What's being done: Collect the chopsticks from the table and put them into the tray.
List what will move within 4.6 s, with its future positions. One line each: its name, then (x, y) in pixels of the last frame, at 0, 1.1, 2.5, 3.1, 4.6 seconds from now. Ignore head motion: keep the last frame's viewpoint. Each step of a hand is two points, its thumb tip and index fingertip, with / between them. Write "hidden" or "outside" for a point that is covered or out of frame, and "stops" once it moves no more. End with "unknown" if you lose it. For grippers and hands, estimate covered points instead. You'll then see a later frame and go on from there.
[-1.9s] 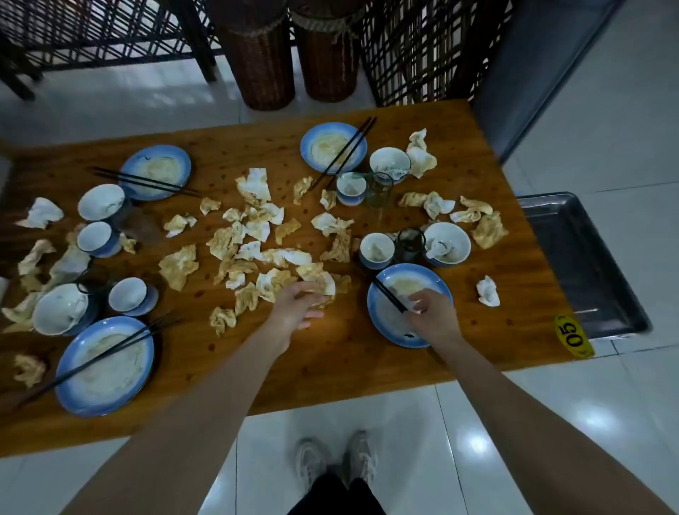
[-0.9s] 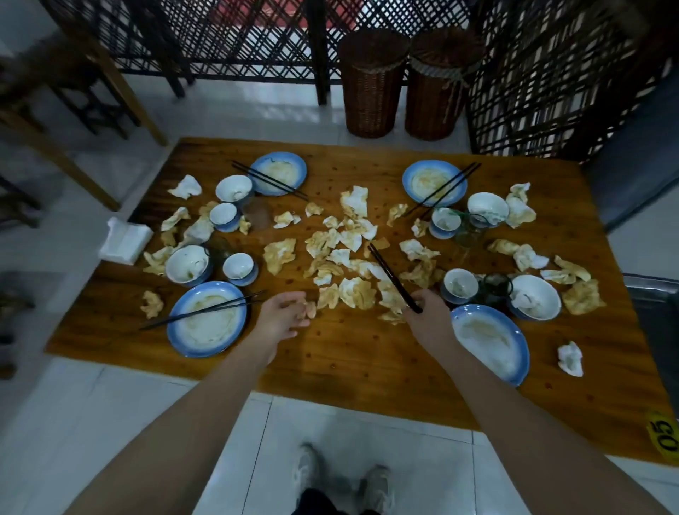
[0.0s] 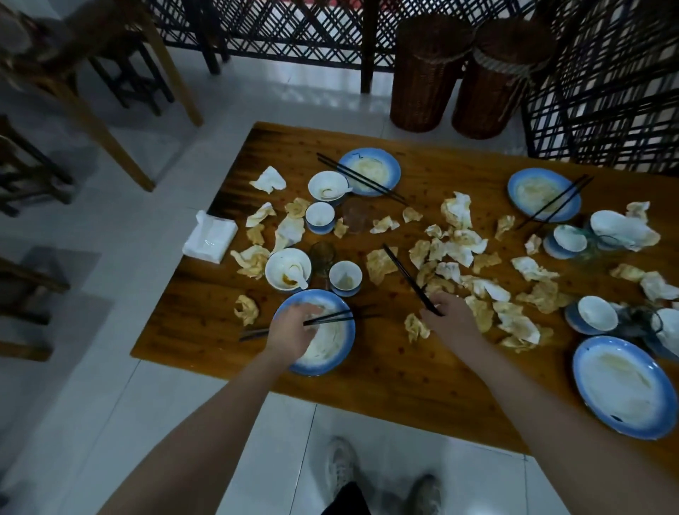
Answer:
pair of black chopsticks: (418, 290) (449, 283) (496, 208) (493, 219) (634, 262)
pair of black chopsticks: (310, 322) (345, 269) (390, 157) (370, 174) (465, 194)
pair of black chopsticks: (362, 178) (362, 178) (362, 178) (361, 180) (469, 195)
left hand: (313, 326)/(320, 312) (337, 291)/(340, 283) (381, 172)/(382, 161) (365, 185)/(369, 175) (475, 171)/(485, 185)
right hand: (420, 308)/(422, 307) (448, 301)/(447, 304) (490, 223)/(489, 229) (487, 235)/(486, 236) (628, 287)/(628, 289)

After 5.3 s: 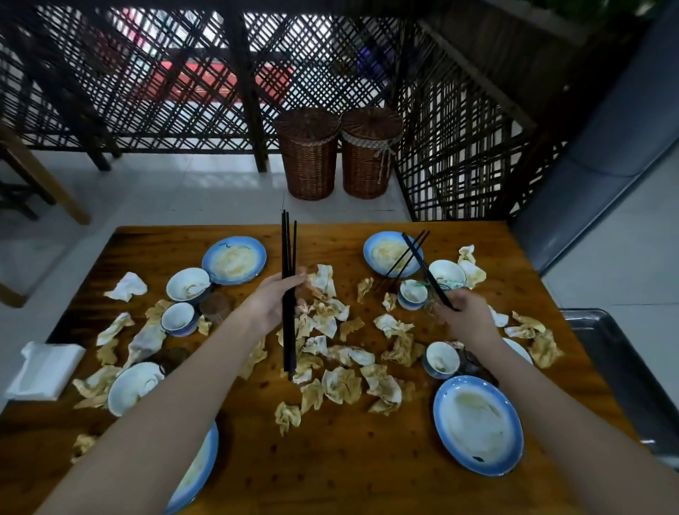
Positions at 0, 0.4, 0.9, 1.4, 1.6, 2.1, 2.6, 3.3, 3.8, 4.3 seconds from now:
pair of black chopsticks: (434, 284) (438, 258) (413, 241) (400, 247) (399, 249) (399, 209) (451, 270) (647, 393) outside outside
pair of black chopsticks: (287, 295) (298, 294) (296, 301) (285, 320) (284, 324) (287, 313) (326, 312) (448, 360) (592, 431) (627, 435)
pair of black chopsticks: (292, 295) (305, 290) (310, 289) (300, 305) (299, 310) (301, 301) (343, 313) (474, 374) (637, 457) (669, 455)
pair of black chopsticks: (404, 260) (404, 260) (404, 260) (404, 260) (402, 260) (396, 214) (440, 275) (617, 385) outside outside
left hand: (307, 277)/(310, 274) (324, 276)/(323, 267) (330, 265)/(327, 260) (321, 276)/(318, 273) (320, 278)/(316, 275) (323, 267)/(320, 266) (362, 280)/(360, 278) (511, 349)/(515, 350) outside outside
right hand: (436, 302)/(435, 303) (440, 277)/(440, 275) (408, 265)/(407, 256) (412, 260)/(396, 251) (403, 257)/(398, 258) (398, 224)/(402, 230) (433, 252)/(416, 265) (601, 362)/(579, 355) outside outside

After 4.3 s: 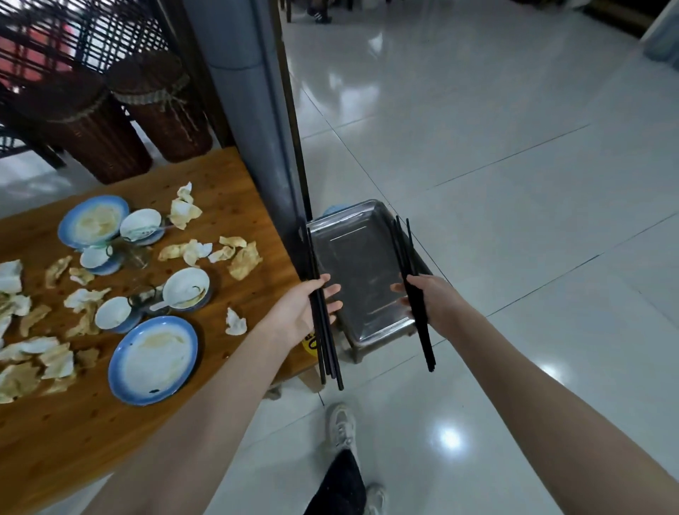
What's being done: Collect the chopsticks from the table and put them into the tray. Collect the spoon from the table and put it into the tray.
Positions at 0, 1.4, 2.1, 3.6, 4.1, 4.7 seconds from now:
pair of black chopsticks: (415, 295) (441, 223) (435, 243) (388, 238) stops
pair of black chopsticks: (319, 307) (386, 240) (393, 236) (393, 236) (393, 236) hidden
pair of black chopsticks: (326, 312) (389, 242) (391, 238) (391, 238) (391, 238) hidden
pair of black chopsticks: (412, 295) (439, 221) (433, 241) (390, 236) stops
left hand: (324, 281)/(334, 277) (386, 240)/(388, 238) (380, 245)/(383, 248) (319, 199)/(321, 204) (224, 257)/(234, 257) (97, 355)/(116, 350)
right hand: (407, 279)/(396, 283) (432, 221)/(429, 220) (428, 245)/(424, 240) (384, 193)/(377, 185) (293, 228)/(282, 220) (193, 294)/(184, 287)

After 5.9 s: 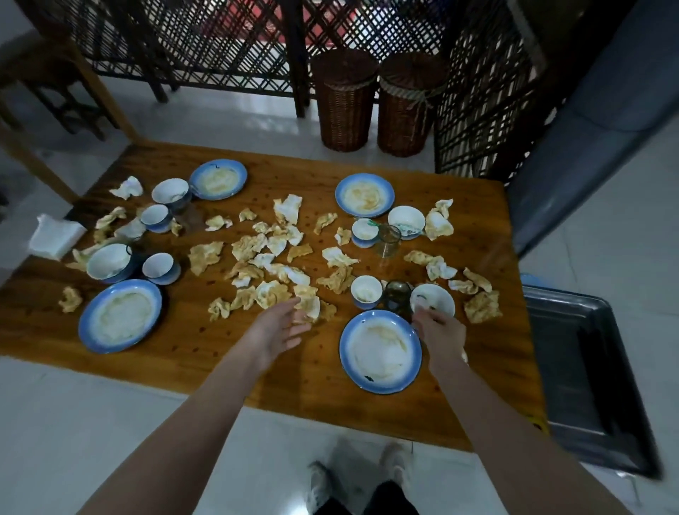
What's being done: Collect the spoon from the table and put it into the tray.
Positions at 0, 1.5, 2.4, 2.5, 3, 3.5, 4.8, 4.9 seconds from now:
white ceramic spoon: (421, 305) (195, 233) (211, 248) (215, 250) (288, 301) (437, 379) (674, 370) (673, 362)
white ceramic spoon: hidden (92, 256) (111, 258) (107, 257) (186, 276) (354, 327) (582, 297) (591, 297)
left hand: (294, 300)/(303, 300) (104, 258)/(115, 261) (119, 271)/(122, 257) (116, 270)/(115, 257) (195, 298)/(191, 280) (362, 363)/(356, 333) (580, 310)/(582, 312) (586, 306)/(588, 311)
right hand: (416, 310)/(413, 317) (183, 254)/(189, 239) (196, 265)/(204, 253) (201, 268)/(208, 255) (274, 333)/(280, 312) (422, 419)/(436, 395) outside/(677, 377) outside

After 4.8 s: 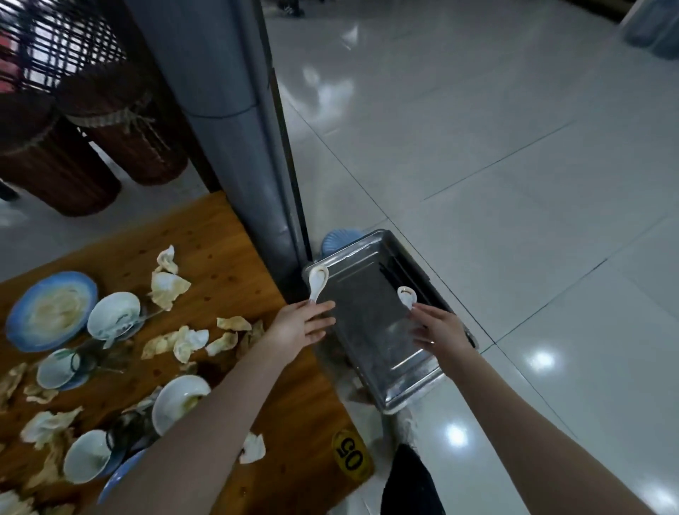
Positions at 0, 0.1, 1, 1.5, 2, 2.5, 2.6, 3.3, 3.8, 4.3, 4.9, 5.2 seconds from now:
white ceramic spoon: (408, 298) (410, 286) (401, 268) (410, 275) stops
white ceramic spoon: (317, 284) (329, 273) (365, 269) (377, 274) (404, 271) (408, 275) stops
left hand: (316, 304)/(321, 302) (324, 291)/(331, 291) (362, 277)/(364, 277) (383, 282)/(384, 278) (411, 272)/(410, 277) (391, 262)/(391, 262) (382, 259)/(381, 257) (217, 333)/(218, 321) (78, 429)/(78, 415) (13, 450)/(16, 436) outside outside
right hand: (410, 312)/(409, 309) (415, 294)/(413, 294) (408, 272)/(402, 274) (430, 287)/(427, 285) (470, 282)/(467, 281) (459, 258)/(456, 257) (452, 254)/(449, 252) (313, 303)/(309, 293) (220, 342)/(219, 329) (144, 352)/(146, 341) (109, 343)/(109, 336) (108, 342)/(107, 334)

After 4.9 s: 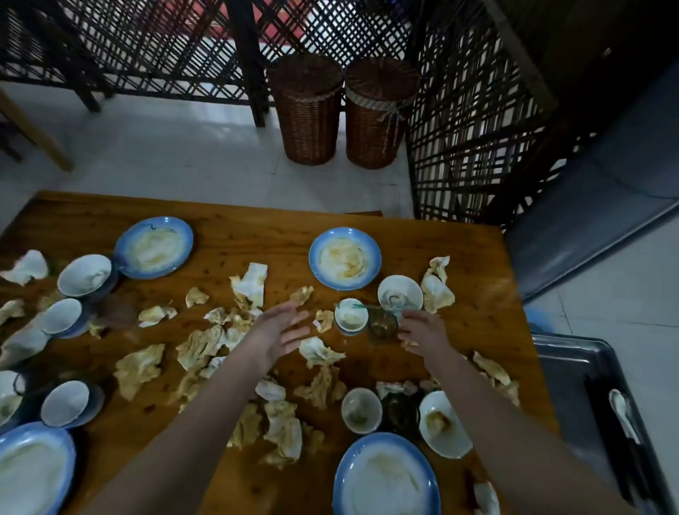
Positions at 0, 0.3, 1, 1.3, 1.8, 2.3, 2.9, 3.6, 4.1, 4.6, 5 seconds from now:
white ceramic spoon: (398, 302) (399, 306) (423, 360) (399, 363) (277, 375) (162, 371) (152, 316) (188, 293) (197, 305) (216, 335) (330, 456)
white ceramic spoon: hidden hidden hidden hidden hidden (94, 282) (94, 282) (94, 282) (85, 279) (99, 280) (207, 352)
left hand: (295, 310)/(302, 306) (288, 314)/(296, 307) (279, 416)/(280, 396) (236, 445)/(241, 420) (52, 466)/(74, 439) outside outside (88, 284)/(99, 277) (95, 278)/(91, 283) (99, 304)/(103, 286) (205, 399)/(214, 371)
right hand: (400, 322)/(398, 314) (406, 323)/(405, 315) (443, 384)/(440, 375) (419, 394)/(415, 383) (270, 411)/(272, 398) (140, 440)/(140, 410) (129, 368)/(126, 342) (155, 332)/(161, 306) (162, 345)/(170, 318) (172, 389)/(185, 357) outside/(303, 490)

